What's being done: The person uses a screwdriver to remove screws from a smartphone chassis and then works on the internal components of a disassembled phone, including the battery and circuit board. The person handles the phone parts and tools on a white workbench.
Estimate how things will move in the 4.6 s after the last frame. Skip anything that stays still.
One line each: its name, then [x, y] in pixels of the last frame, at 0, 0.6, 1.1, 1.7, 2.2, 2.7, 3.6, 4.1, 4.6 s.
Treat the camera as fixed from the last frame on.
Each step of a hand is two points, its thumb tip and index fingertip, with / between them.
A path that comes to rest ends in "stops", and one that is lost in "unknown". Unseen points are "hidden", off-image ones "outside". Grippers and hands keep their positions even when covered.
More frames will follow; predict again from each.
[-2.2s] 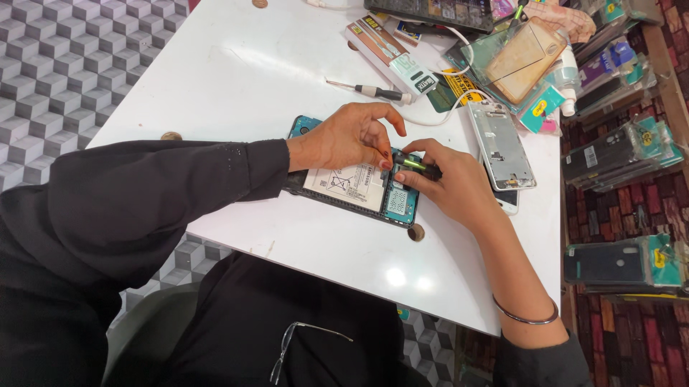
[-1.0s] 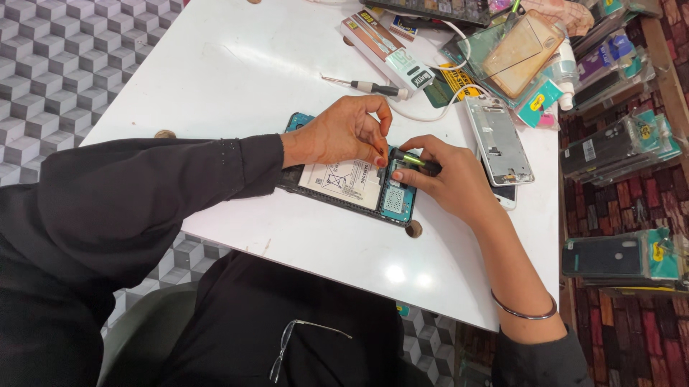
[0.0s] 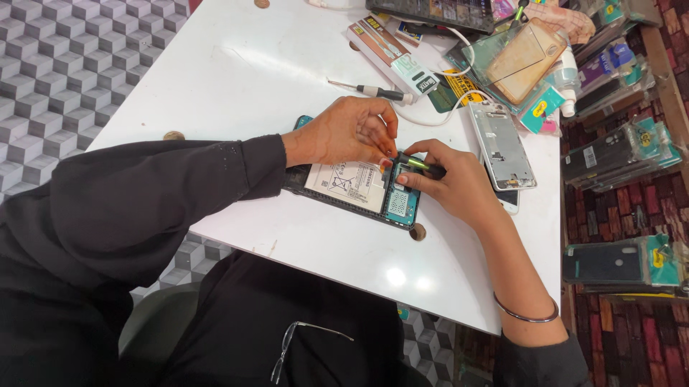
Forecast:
green and black screwdriver: [419, 164] [453, 157] [430, 175] [412, 181] [420, 173] [420, 191] [437, 174] [433, 169] [434, 167]
left hand: [384, 166]/[390, 139] [386, 159]/[386, 137] [363, 221]/[401, 158] [364, 219]/[399, 155] [363, 220]/[400, 156] [361, 221]/[398, 159] stops
right hand: [399, 181]/[411, 154] [442, 152]/[436, 151] [413, 185]/[422, 171] [410, 188]/[414, 171] [421, 175]/[420, 155] [413, 197]/[419, 171] [425, 183]/[420, 169] stops

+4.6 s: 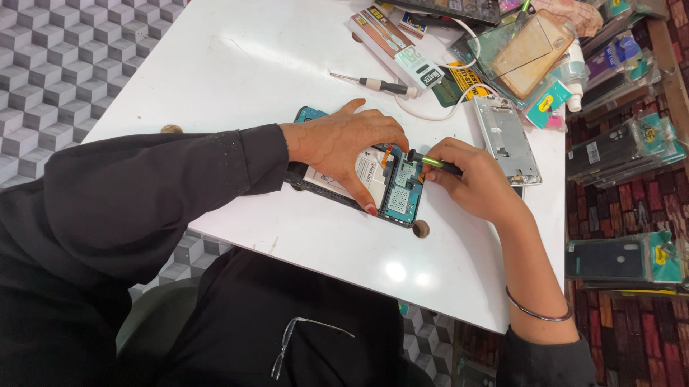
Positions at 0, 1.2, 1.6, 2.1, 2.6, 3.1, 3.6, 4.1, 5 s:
green and black screwdriver: [437, 163] [452, 161] [507, 138] [522, 138] [497, 130] [411, 167] [357, 189] [352, 164] [358, 171]
blue U-shaped circuit board: [404, 161] [406, 163] [386, 147] [375, 142] [371, 142] stops
left hand: [364, 220]/[400, 157] [366, 223]/[404, 162] [349, 203]/[395, 122] [281, 174]/[336, 121] [312, 138]/[339, 122] [308, 142]/[338, 123] [310, 142]/[338, 121] [313, 146]/[336, 123] [302, 145]/[326, 124]
right hand: [428, 177]/[427, 168] [435, 174]/[431, 166] [521, 117]/[492, 123] [556, 113]/[525, 125] [505, 120]/[491, 124] [403, 175]/[400, 160] [357, 200]/[346, 178] [369, 191]/[349, 158] [376, 213]/[352, 175]

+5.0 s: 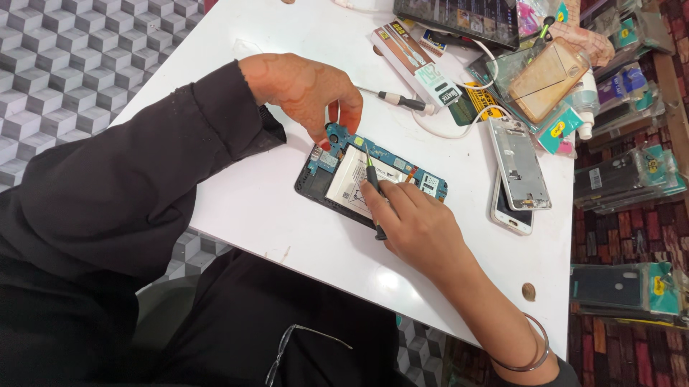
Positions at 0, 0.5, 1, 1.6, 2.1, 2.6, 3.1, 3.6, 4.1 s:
green and black screwdriver: [374, 182] [428, 149] [430, 149] [427, 142] [442, 149] [465, 142] [510, 125] [538, 122] [498, 140]
blue U-shaped circuit board: [384, 156] [384, 154] [384, 156] [387, 157] [391, 160] [398, 149] [406, 114] [446, 85] [436, 73]
left hand: [318, 152]/[343, 133] [330, 146]/[347, 124] [331, 146]/[346, 123] [352, 184]/[371, 143] [371, 155]/[370, 133] [372, 146]/[367, 128] [391, 84]/[393, 85] [392, 77]/[387, 86] [375, 51]/[379, 60]
right hand: [388, 226]/[368, 186] [428, 186]/[414, 147] [380, 215]/[419, 145] [381, 209]/[415, 148] [400, 188]/[430, 143] [430, 162]/[451, 143] [472, 157]/[509, 126] [503, 141]/[538, 126] [482, 143]/[493, 126]

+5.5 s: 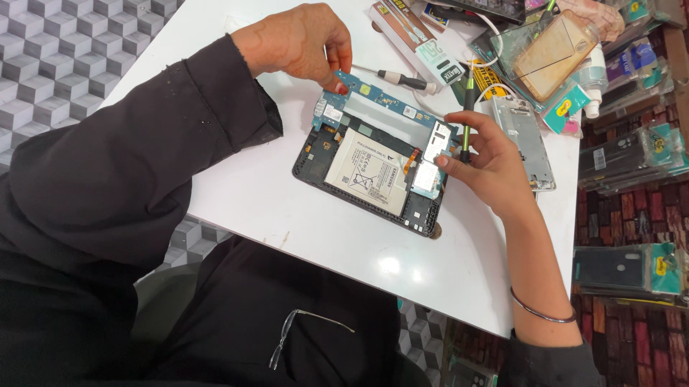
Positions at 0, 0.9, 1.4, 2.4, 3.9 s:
green and black screwdriver: [468, 110] [463, 126] [455, 136] stops
blue U-shaped circuit board: [391, 103] [385, 115] [380, 129] [381, 131] [381, 136]
left hand: [340, 95]/[340, 71] [325, 101]/[334, 84] [323, 116]/[328, 97] stops
right hand: [438, 164]/[448, 120] [440, 163]/[448, 130] [436, 174]/[440, 141] [441, 180]/[443, 142] [440, 186]/[440, 145]

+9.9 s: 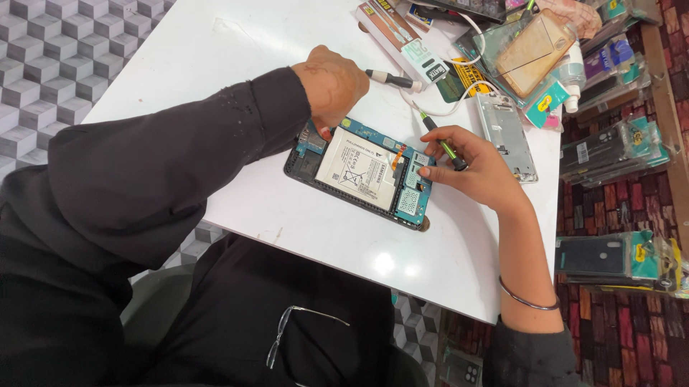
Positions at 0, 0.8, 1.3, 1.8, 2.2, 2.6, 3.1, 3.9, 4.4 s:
green and black screwdriver: [438, 135] [440, 135] [441, 134] [408, 137] [366, 143] [367, 133] [365, 128] [374, 129] [362, 129]
blue U-shaped circuit board: [372, 135] [374, 134] [373, 133] [372, 131] [374, 134] [358, 128] stops
right hand: [422, 175]/[424, 145] [425, 174]/[425, 144] [423, 173]/[425, 141] [399, 175]/[380, 152] [340, 214]/[342, 155] [324, 206]/[341, 136] [323, 198]/[344, 136] [330, 185]/[358, 128] [325, 191]/[341, 135]

